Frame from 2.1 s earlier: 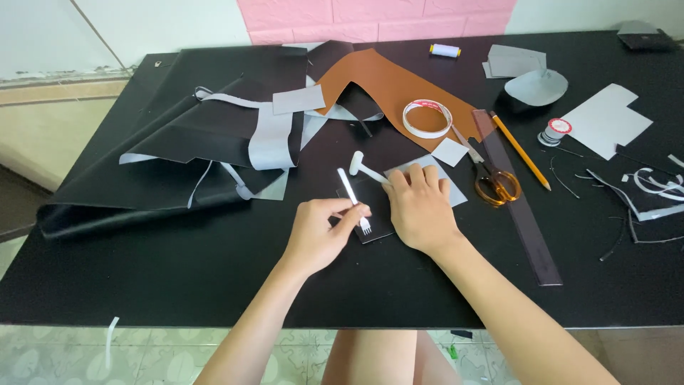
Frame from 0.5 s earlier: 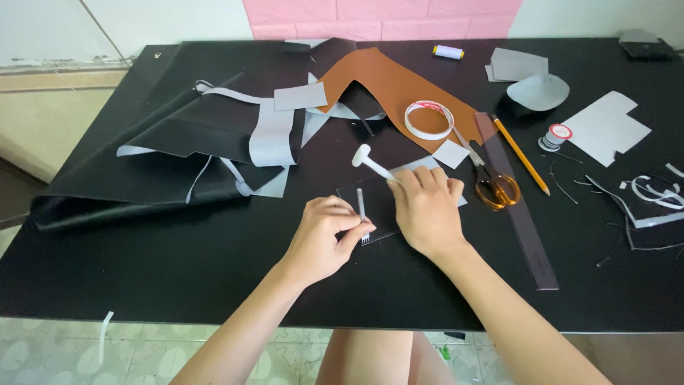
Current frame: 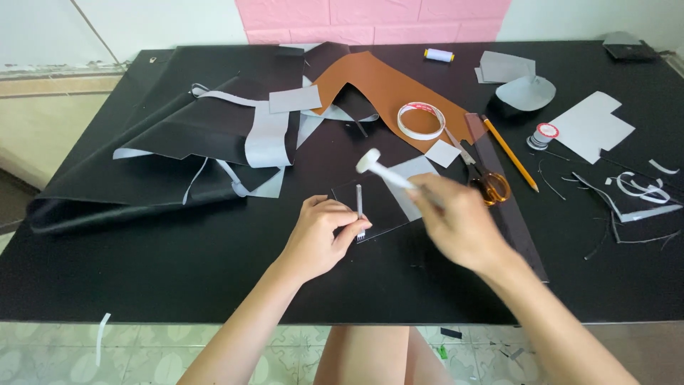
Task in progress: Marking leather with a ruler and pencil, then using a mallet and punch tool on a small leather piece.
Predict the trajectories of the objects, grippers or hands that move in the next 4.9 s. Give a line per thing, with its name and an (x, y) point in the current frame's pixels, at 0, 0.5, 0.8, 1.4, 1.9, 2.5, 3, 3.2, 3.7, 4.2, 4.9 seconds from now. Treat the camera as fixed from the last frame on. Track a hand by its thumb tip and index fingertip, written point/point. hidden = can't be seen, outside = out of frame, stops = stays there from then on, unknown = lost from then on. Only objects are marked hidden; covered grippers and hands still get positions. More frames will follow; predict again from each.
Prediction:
small white mallet: (391, 175) (361, 195) (361, 196) (375, 188) (386, 214) (394, 182) (396, 190) (426, 150) (418, 156) (403, 171) (375, 188)
metal pronged punch: (360, 212) (363, 212) (365, 214) (360, 218) (361, 228) (363, 215) (362, 215) (363, 216) (363, 216) (369, 220) (402, 270)
left hand: (367, 224)/(365, 229) (367, 223)/(366, 226) (368, 224)/(367, 227) (366, 228)/(361, 238) (364, 228)/(362, 235) (367, 229)/(365, 232) (367, 228)/(366, 231) (366, 227)/(365, 231) (367, 228)/(365, 232) (376, 234)/(372, 236) (416, 272)/(415, 264)
right hand: (412, 196)/(402, 188) (381, 206)/(383, 203) (381, 208)/(382, 204) (390, 202)/(389, 196) (425, 218)/(415, 226) (439, 195)/(432, 197) (436, 207)/(427, 206) (454, 181)/(443, 178) (447, 182)/(432, 189) (416, 193)/(417, 193) (394, 195)/(395, 187)

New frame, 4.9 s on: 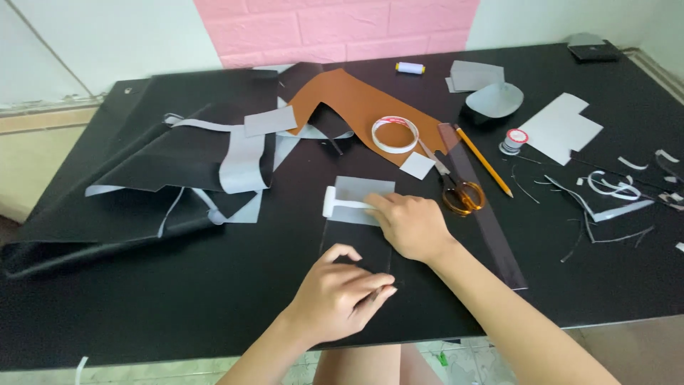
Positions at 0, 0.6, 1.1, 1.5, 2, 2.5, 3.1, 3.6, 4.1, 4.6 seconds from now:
small white mallet: (353, 204) (382, 172) (373, 174) (354, 200) stops
metal pronged punch: (379, 290) (379, 226) (383, 234) (386, 242) (388, 240) (391, 242) (392, 247) (383, 244) (388, 246) (391, 247)
left hand: (392, 291)/(392, 282) (386, 223)/(387, 244) (391, 241)/(394, 247) (393, 250)/(399, 248) (393, 244)/(398, 243) (396, 246)/(402, 243) (399, 254)/(404, 253) (388, 252)/(391, 252) (394, 251)/(398, 253) (396, 251)/(402, 250)
right hand: (371, 211)/(372, 202) (393, 191)/(381, 182) (385, 193)/(377, 183) (374, 210)/(368, 203) stops

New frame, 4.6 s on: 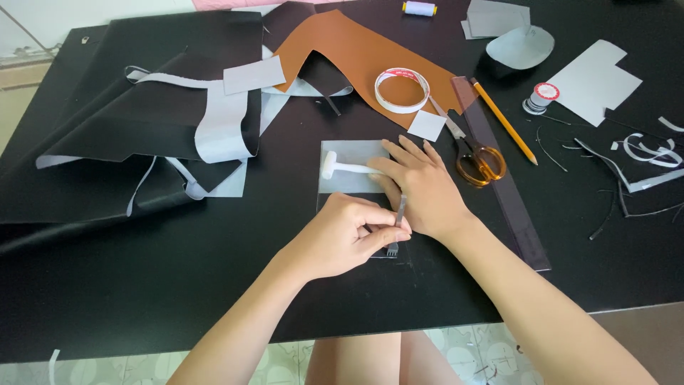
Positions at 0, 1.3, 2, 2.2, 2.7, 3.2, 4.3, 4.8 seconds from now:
small white mallet: (353, 168) (352, 167) (353, 167) (354, 168) (403, 133) (439, 165) (440, 165) (387, 158)
metal pronged punch: (398, 225) (402, 230) (408, 234) (398, 235) (390, 226) (380, 210) (377, 210) (369, 221)
small black and gray leather piece: (356, 197) (355, 196) (356, 196) (356, 196) (344, 197) (325, 191) (325, 191) (338, 184)
left hand: (404, 230)/(411, 228) (407, 237)/(406, 247) (411, 242)/(408, 249) (405, 243)/(404, 251) (399, 234)/(394, 243) (387, 218)/(384, 224) (383, 223)/(389, 214) (380, 223)/(380, 232)
right hand: (377, 178)/(369, 168) (378, 176)/(370, 167) (378, 176)/(370, 167) (379, 176)/(370, 166) (421, 156)/(415, 146) (476, 192)/(461, 196) (475, 201)/(479, 204) (404, 181)/(413, 182)

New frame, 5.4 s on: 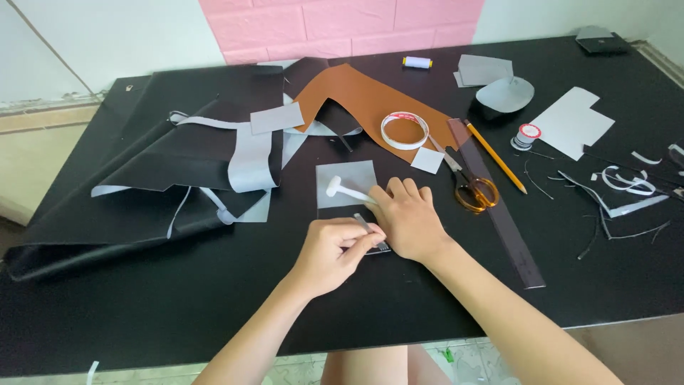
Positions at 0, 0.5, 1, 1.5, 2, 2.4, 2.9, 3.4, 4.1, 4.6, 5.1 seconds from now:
small white mallet: (354, 194) (352, 195) (351, 194) (351, 194) (350, 195) (351, 195) (350, 195) (354, 189) (350, 193) (351, 193) (412, 161)
metal pronged punch: (371, 231) (381, 231) (387, 231) (386, 231) (385, 231) (385, 232) (383, 230) (380, 235) (386, 234) (384, 236) (381, 232)
right hand: (369, 207)/(379, 208) (376, 209)/(380, 211) (377, 207)/(384, 217) (367, 218)/(380, 214) (369, 215)/(379, 214) (370, 216)/(379, 214) (375, 221)/(378, 215) (375, 204)/(377, 207) (368, 214)/(378, 211) (372, 218)/(375, 208) (441, 185)/(428, 192)

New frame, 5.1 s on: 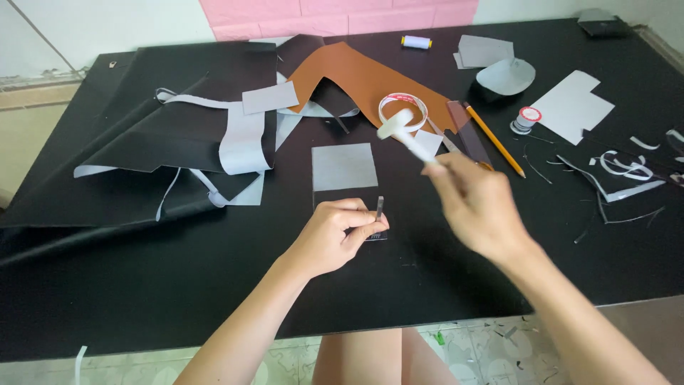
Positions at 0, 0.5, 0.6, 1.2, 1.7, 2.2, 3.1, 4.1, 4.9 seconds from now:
small white mallet: (411, 142) (433, 164) (415, 200) (435, 144) (440, 121) (355, 172) (351, 179) stops
left hand: (384, 223)/(389, 227) (381, 228)/(390, 222) (382, 227)/(389, 223) (379, 227)/(387, 225) (383, 224)/(390, 224) (388, 228)/(390, 202) (378, 214)/(386, 206) (386, 217)/(394, 212) (382, 217)/(388, 208)
right hand: (441, 168)/(427, 176) (467, 202)/(473, 204) (447, 216)/(461, 215) (475, 186)/(478, 190) (462, 165)/(457, 177) (377, 198)/(382, 195) (370, 200)/(378, 201) stops

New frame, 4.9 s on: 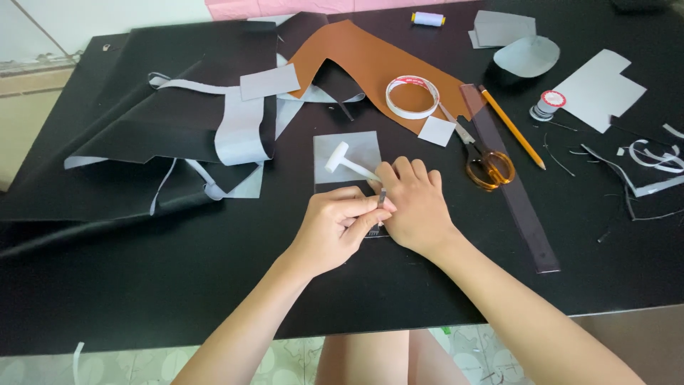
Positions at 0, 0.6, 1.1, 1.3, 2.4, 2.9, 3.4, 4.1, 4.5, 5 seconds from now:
small white mallet: (356, 168) (360, 163) (417, 142) (364, 169) (406, 138) (404, 197) (410, 185) (350, 167) stops
metal pronged punch: (378, 210) (382, 212) (385, 212) (388, 208) (371, 214) (377, 215) (373, 213) (366, 213) (361, 207) (370, 206)
small black and gray leather piece: (351, 185) (350, 185) (343, 192) (343, 188) (339, 191) stops
left hand: (388, 211)/(395, 201) (387, 218)/(393, 209) (392, 216)/(397, 208) (390, 216)/(396, 207) (379, 216)/(385, 212) (382, 217)/(389, 211) (381, 221)/(383, 212) (373, 214)/(383, 209) (364, 203)/(374, 198) (377, 206)/(383, 201)
right hand: (372, 188)/(383, 190) (380, 183)/(387, 189) (446, 170)/(437, 166) (392, 193)/(390, 187) (439, 158)/(421, 164) (452, 212)/(457, 236) (447, 214)/(471, 209) (367, 186)/(378, 188) (369, 189)/(377, 190) (372, 196)/(376, 189)

